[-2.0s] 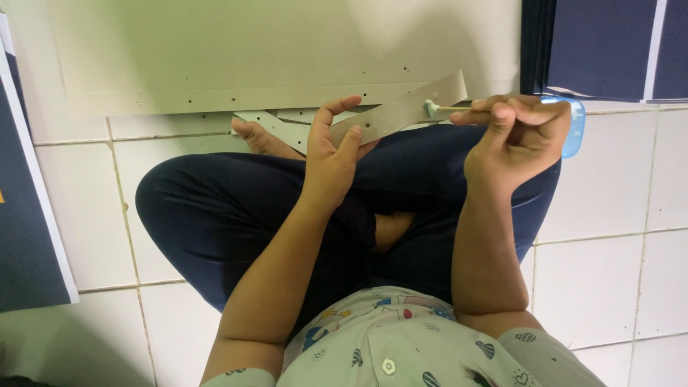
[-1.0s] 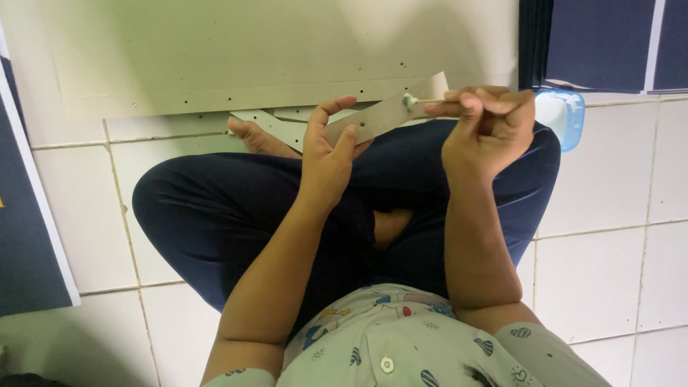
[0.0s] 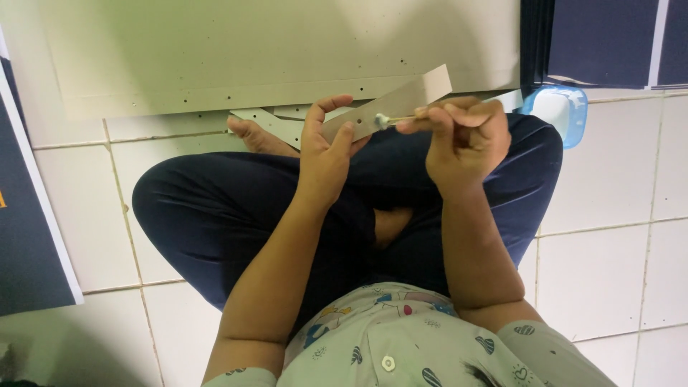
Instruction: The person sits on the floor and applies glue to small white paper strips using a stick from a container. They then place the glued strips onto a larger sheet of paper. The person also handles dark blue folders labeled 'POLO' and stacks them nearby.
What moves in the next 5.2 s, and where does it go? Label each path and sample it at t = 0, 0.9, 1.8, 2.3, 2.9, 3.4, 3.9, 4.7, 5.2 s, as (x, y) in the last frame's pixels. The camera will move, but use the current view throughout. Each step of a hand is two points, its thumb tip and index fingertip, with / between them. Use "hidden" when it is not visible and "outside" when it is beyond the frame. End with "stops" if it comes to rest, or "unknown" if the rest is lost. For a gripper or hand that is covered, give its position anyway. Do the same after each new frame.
wooden glue applicator stick: (413, 118) (446, 101) (413, 116) (444, 112) (485, 116) (594, 130) (658, 132) (579, 131) (575, 133)
white paper strip with two holes: (387, 109) (389, 109) (391, 111) (392, 112) (391, 117) (466, 133) (545, 154) (550, 152) (537, 138)
left hand: (352, 125)/(350, 101) (350, 125)/(348, 100) (351, 128)/(350, 102) (351, 129)/(349, 103) (356, 128)/(355, 103) (418, 140)/(424, 117) (499, 148)/(509, 130) (510, 146)/(518, 131) (494, 134)/(500, 116)
right hand: (440, 110)/(451, 114) (479, 99)/(489, 106) (451, 113)/(463, 119) (496, 107)/(503, 114) (538, 109)/(547, 120) (678, 142)/(651, 144) outside/(680, 147) (596, 125)/(600, 132) (634, 128)/(648, 126)

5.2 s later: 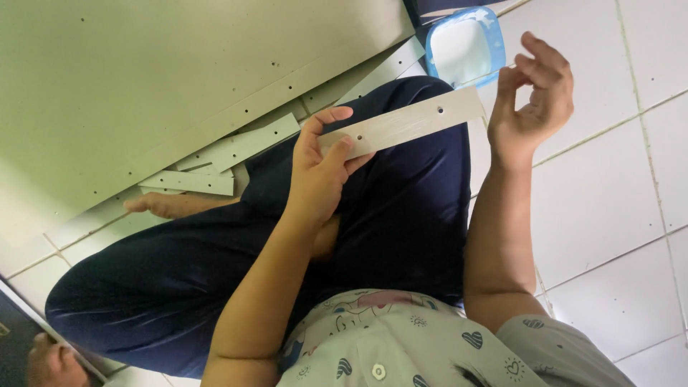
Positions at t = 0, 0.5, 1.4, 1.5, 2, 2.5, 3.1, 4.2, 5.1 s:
white paper strip with two holes: (399, 125) (314, 120) (228, 51) (244, 58) (274, 93) (280, 97) (282, 97) (280, 97) (272, 99)
left hand: (350, 140)/(350, 117) (254, 157)/(242, 126) (127, 83)/(134, 73) (164, 87)/(165, 76) (218, 112)/(221, 104) (223, 115)/(227, 109) (225, 117)/(227, 110) (252, 117)/(243, 104) (239, 123)/(252, 125)
right hand: (511, 65)/(519, 62) (401, 83)/(398, 109) (288, 13)/(282, 20) (292, 28)/(290, 31) (310, 65)/(305, 64) (316, 72)/(313, 69) (317, 70)/(316, 67) (307, 81)/(307, 69) (285, 93)/(286, 106)

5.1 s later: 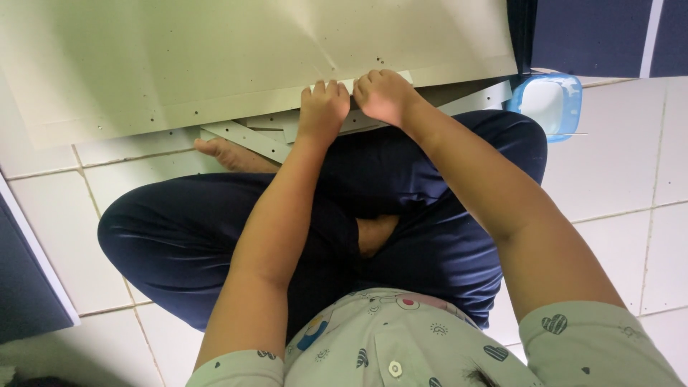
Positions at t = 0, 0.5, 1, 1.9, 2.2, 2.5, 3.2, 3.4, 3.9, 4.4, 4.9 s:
white paper strip with two holes: (357, 85) (372, 87) (364, 86) (365, 84) (367, 83) (367, 84) (356, 88) (350, 92) (353, 101) stops
white paper strip with two holes: (353, 121) (353, 121) (353, 121) (353, 121) (353, 121) (353, 121) (353, 121) (348, 125) (338, 132) (341, 147) (343, 157)
left hand: (322, 97)/(334, 102) (334, 97)/(345, 82) (329, 105)/(328, 94) (332, 103)/(326, 96) (331, 101)/(326, 96) (330, 100)/(325, 95) (342, 106)/(349, 89) (347, 119)/(340, 111) (337, 128)/(332, 114) (346, 129)/(344, 110) (345, 132)/(346, 110)
right hand: (377, 84)/(372, 96) (404, 94)/(403, 93) (399, 94)/(397, 74) (402, 93)/(399, 75) (402, 93)/(399, 74) (400, 93)/(398, 74) (385, 98)/(367, 88) (371, 103)/(374, 108) (361, 114)/(362, 105) (363, 126)/(362, 109) (365, 124)/(363, 111)

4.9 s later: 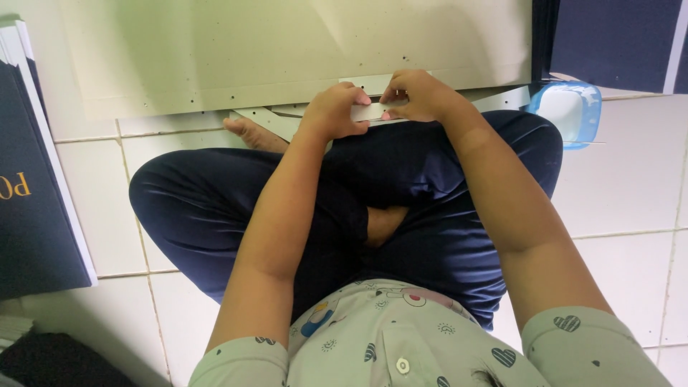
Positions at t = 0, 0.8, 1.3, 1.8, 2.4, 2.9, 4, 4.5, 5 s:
white paper strip with two holes: (362, 113) (363, 109) (370, 107) (370, 97) (374, 90) (374, 87) (373, 83) (502, 96) (674, 123)
white paper strip with two holes: hidden hidden hidden hidden hidden (379, 100) (353, 120) stops
left hand: (365, 126)/(367, 106) (375, 118)/(367, 106) (375, 108)/(366, 110) (369, 94)/(353, 111) (372, 93)/(366, 101) (365, 86)/(353, 103) (369, 85)/(353, 104) (425, 115)/(425, 110) (535, 132)/(540, 129)
right hand: (384, 119)/(383, 107) (380, 112)/(383, 106) (382, 109)/(378, 97) (387, 115)/(379, 85) (383, 99)/(382, 74) (387, 110)/(387, 75) (392, 80)/(394, 57) (525, 90)/(525, 83) (625, 139)/(613, 134)

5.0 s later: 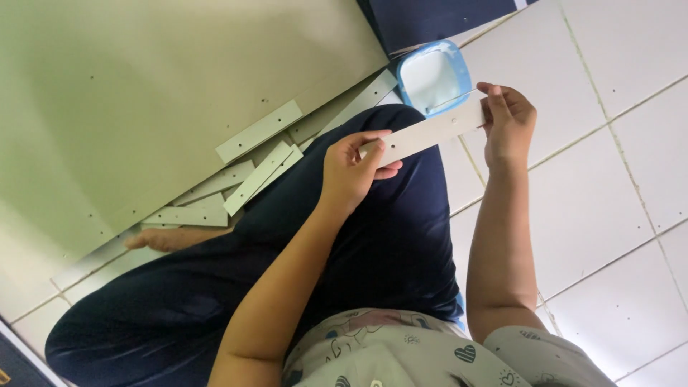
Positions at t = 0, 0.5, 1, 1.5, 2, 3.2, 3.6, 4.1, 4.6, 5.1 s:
wooden glue applicator stick: (449, 101) (452, 101) (424, 75) (420, 74) (424, 68) (430, 63) (429, 64) (512, 91) (434, 149) (423, 159)
white paper strip with two holes: (424, 134) (424, 144) (436, 136) (434, 139) (434, 141) (433, 140) (434, 140) (426, 141) (414, 154) (412, 153)
left hand: (381, 143)/(389, 135) (382, 153)/(388, 143) (392, 150)/(401, 140) (390, 152)/(399, 141) (392, 153)/(401, 143) (394, 152)/(401, 145) (395, 152)/(401, 145) (384, 158)/(392, 147) (376, 170)/(384, 159) (376, 169)/(384, 158)
right hand: (490, 91)/(479, 89) (472, 86)/(475, 94) (432, 67)/(436, 76) (422, 67)/(429, 73) (430, 62)/(433, 70) (436, 53)/(438, 65) (449, 51)/(450, 62) (564, 79)/(556, 93) (470, 127)/(475, 139) (447, 144)/(453, 159)

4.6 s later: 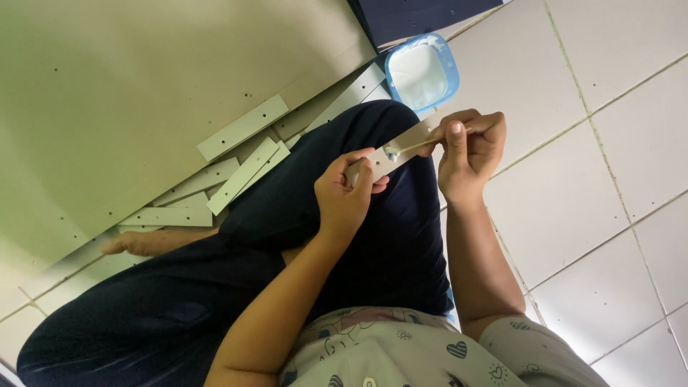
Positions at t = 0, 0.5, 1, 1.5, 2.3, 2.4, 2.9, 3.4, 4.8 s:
wooden glue applicator stick: (424, 143) (413, 153) (414, 150) (419, 148) (441, 141) (420, 159) (412, 144) (409, 145) (422, 133)
right hand: (460, 120)/(465, 132) (437, 137)/(444, 153) (438, 131)/(445, 150) (439, 128)/(445, 147) (449, 130)/(456, 153) (430, 142)/(441, 161) (443, 119)/(450, 136) (425, 123)/(437, 142) (451, 106)/(459, 120)

